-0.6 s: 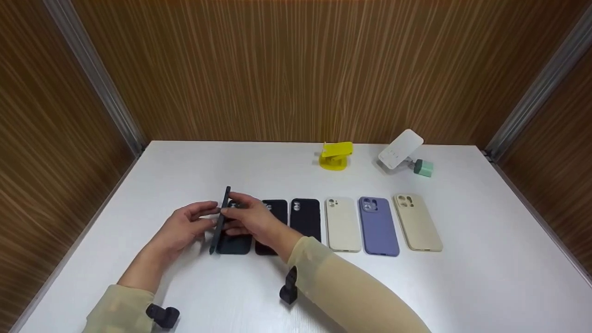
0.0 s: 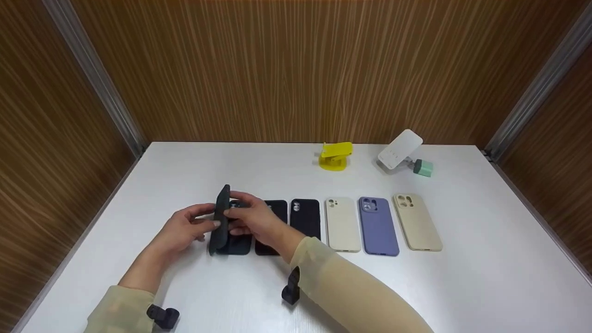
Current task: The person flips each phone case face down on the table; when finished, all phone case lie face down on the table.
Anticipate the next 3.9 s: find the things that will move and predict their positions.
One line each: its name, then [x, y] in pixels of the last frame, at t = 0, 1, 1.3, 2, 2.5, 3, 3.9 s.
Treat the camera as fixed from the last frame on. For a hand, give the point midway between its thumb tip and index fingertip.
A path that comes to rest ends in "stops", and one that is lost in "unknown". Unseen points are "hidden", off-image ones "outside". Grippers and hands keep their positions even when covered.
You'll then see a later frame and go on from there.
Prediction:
dark green phone case: [220, 219] [213, 214] [210, 214] [206, 220] stops
left hand: [223, 211] [212, 205] [210, 205] [206, 208] stops
right hand: [231, 201] [232, 200] [232, 203] [229, 210] [227, 215] [226, 214] [233, 208]

